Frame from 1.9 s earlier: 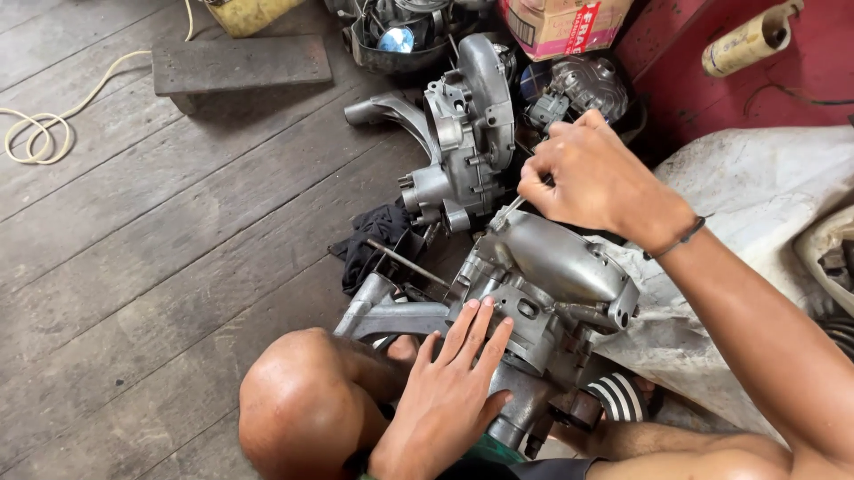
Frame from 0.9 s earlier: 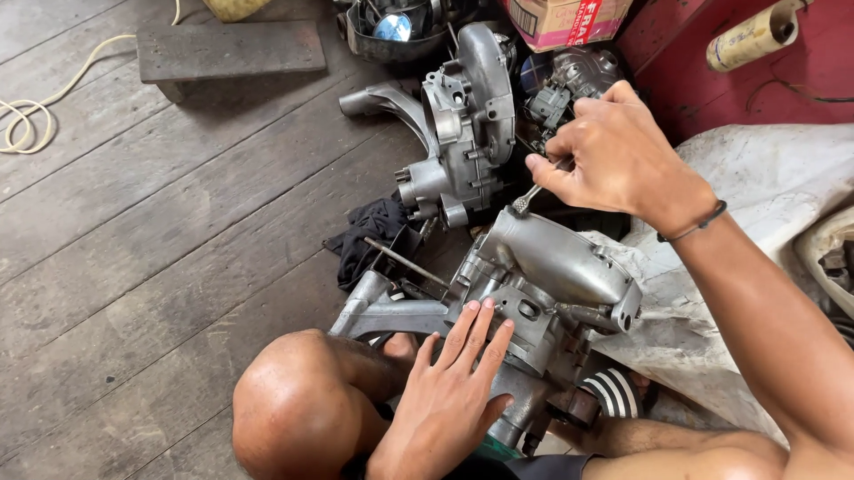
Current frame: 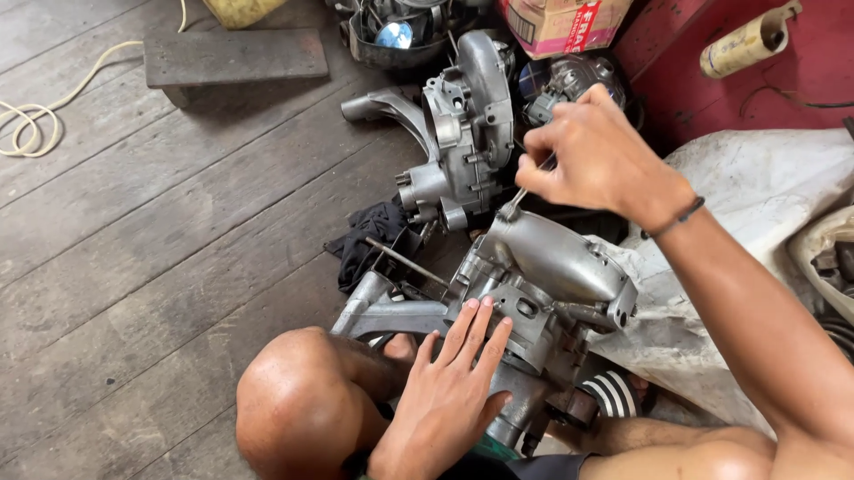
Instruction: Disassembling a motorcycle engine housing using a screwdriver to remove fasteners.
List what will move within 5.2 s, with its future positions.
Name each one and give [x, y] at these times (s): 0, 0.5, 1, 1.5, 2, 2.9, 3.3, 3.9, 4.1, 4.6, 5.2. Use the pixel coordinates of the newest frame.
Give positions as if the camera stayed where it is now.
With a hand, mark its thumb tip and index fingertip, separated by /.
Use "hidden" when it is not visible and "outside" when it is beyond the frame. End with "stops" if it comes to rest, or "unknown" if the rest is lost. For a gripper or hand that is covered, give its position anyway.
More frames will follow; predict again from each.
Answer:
slim metal hand tool with blue handle: [544, 169] [546, 170] [550, 173] [555, 189] [566, 199] [615, 214] [624, 217] [657, 226] [654, 227] [654, 249] [663, 274]
right hand: [530, 161]/[554, 178] [534, 164]/[564, 181] [538, 167]/[564, 183] [539, 181]/[563, 200] [547, 192]/[574, 207] [595, 207]/[614, 217] [609, 205]/[635, 225] [645, 215]/[654, 224] [639, 218]/[653, 230] [644, 236]/[655, 254] [632, 244]/[665, 273]

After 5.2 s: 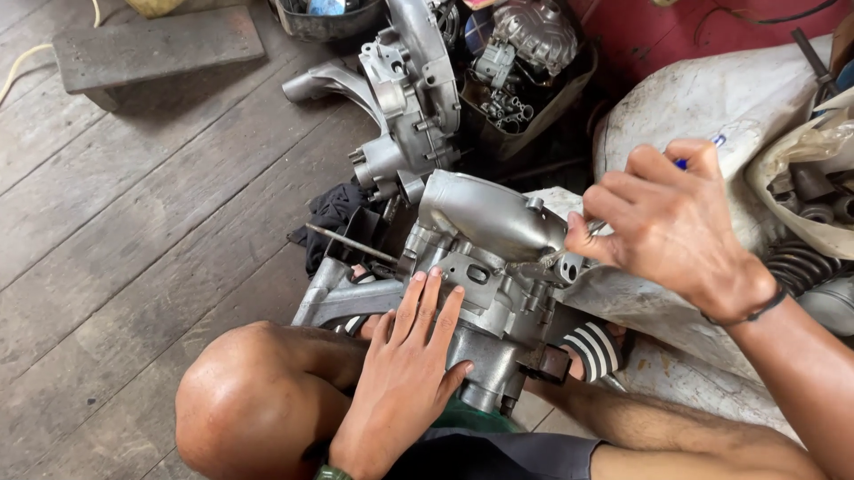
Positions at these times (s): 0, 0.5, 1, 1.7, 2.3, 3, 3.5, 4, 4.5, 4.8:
slim metal hand tool with blue handle: [607, 220] [585, 234] [582, 297] [524, 284] [513, 277] [531, 285] [519, 281] [516, 278] [522, 279] [541, 284]
right hand: [574, 193]/[609, 219] [555, 204]/[593, 230] [600, 326]/[597, 285] [547, 325]/[534, 292] [531, 312]/[527, 296] [565, 334]/[541, 291] [546, 319]/[529, 283] [542, 314]/[527, 285] [552, 314]/[536, 285] [573, 321]/[552, 287]

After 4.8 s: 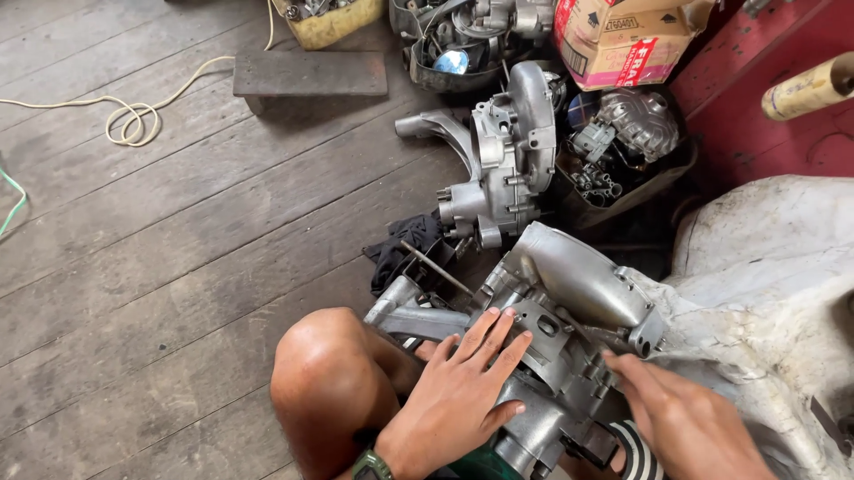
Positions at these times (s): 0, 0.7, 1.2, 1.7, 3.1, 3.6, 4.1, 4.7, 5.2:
slim metal hand tool with blue handle: [599, 351] [578, 336] [587, 343] [583, 338] [583, 335] [610, 355] [609, 356] [578, 339] [577, 339]
right hand: [628, 399]/[611, 357] [597, 394]/[587, 352] [628, 409]/[597, 347] [618, 397]/[596, 345] [641, 396]/[598, 341] [647, 440]/[617, 355] [653, 418]/[619, 357] [606, 391]/[583, 345] [602, 383]/[585, 343]

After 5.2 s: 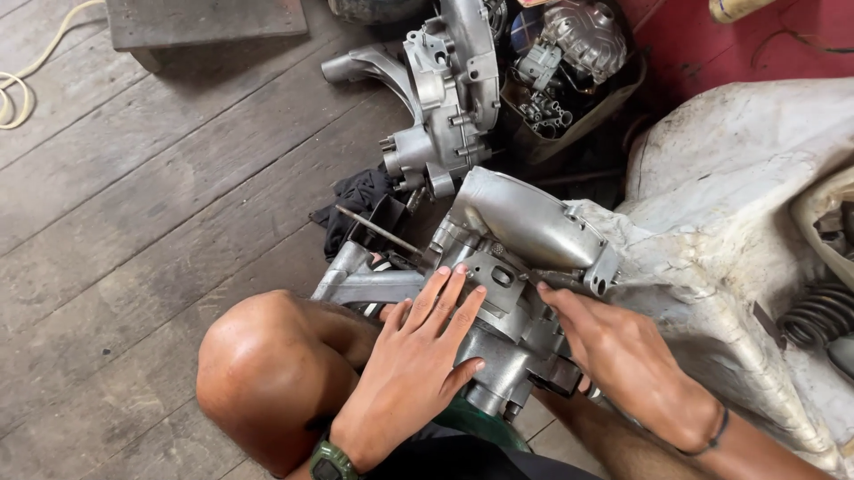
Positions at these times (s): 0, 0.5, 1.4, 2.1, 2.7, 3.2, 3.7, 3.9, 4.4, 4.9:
slim metal hand tool with blue handle: [536, 283] [548, 290] [571, 293] [566, 298] [559, 308] [520, 313] [514, 297] [526, 306] [505, 297] [501, 297]
left hand: [482, 364]/[480, 288] [484, 366]/[482, 291] [483, 367]/[485, 291] [484, 367]/[483, 290] [483, 366]/[483, 287] [486, 361]/[478, 290] [469, 346]/[448, 276] [470, 345]/[449, 276] [468, 342]/[440, 273] [471, 349]/[441, 275]
right hand: [563, 322]/[544, 285] [577, 331]/[553, 287] [631, 363]/[589, 293] [602, 342]/[573, 301] [592, 371]/[579, 324] [563, 378]/[533, 313] [581, 340]/[530, 296] [575, 376]/[534, 303] [553, 369]/[518, 295] [562, 362]/[517, 297]

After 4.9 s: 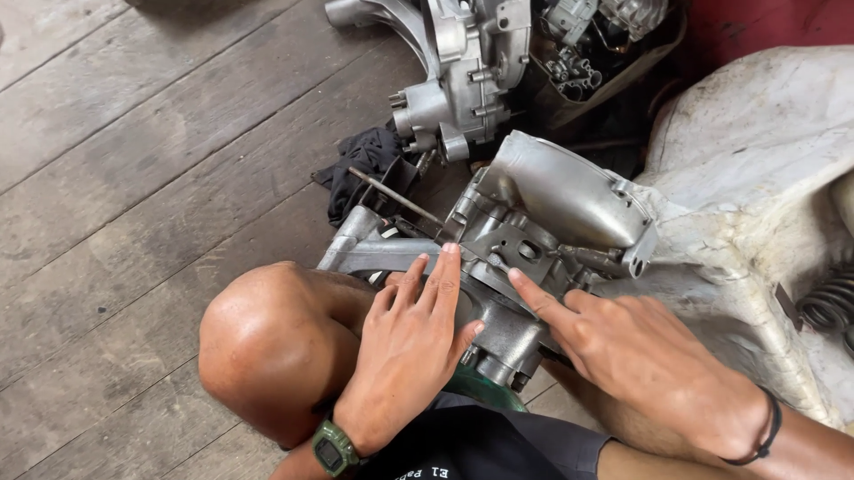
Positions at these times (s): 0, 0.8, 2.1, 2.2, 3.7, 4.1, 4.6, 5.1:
slim metal hand tool with blue handle: [510, 272] [506, 273] [520, 236] [519, 242] [527, 241] [514, 255] [518, 258] [525, 247]
left hand: [477, 324]/[449, 248] [477, 326]/[449, 248] [478, 336]/[453, 257] [478, 334]/[451, 258] [497, 356]/[468, 346] [506, 362]/[466, 347] [500, 354]/[470, 341] [496, 351]/[470, 333]
right hand: [571, 339]/[526, 271] [564, 342]/[517, 266] [569, 298]/[539, 229] [570, 303]/[541, 236] [566, 298]/[537, 242] [562, 303]/[529, 246] [564, 311]/[531, 251] [564, 305]/[532, 244]

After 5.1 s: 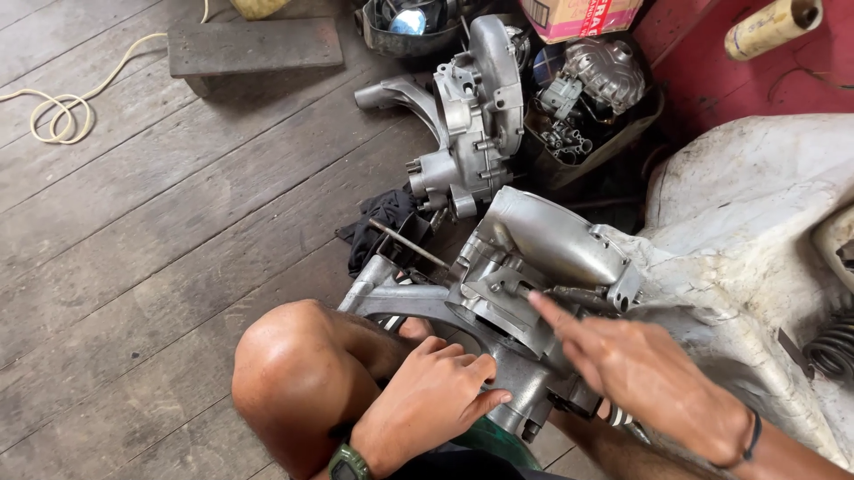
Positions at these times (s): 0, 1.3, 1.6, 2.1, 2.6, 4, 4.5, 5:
slim metal hand tool with blue handle: [530, 295] [524, 299] [527, 309] [546, 283] [734, 300] [580, 340] [587, 325] [570, 326]
left hand: [505, 397]/[480, 379] [484, 396]/[458, 367] [496, 361]/[484, 344] [552, 289]/[562, 232] [587, 199]/[570, 186] [583, 200]/[529, 204] stops
right hand: [569, 351]/[535, 292] [572, 344]/[539, 289] [578, 361]/[539, 301] [585, 340]/[553, 288] [805, 343]/[759, 302] [609, 368]/[593, 339] [611, 362]/[591, 337] [614, 351]/[590, 317]

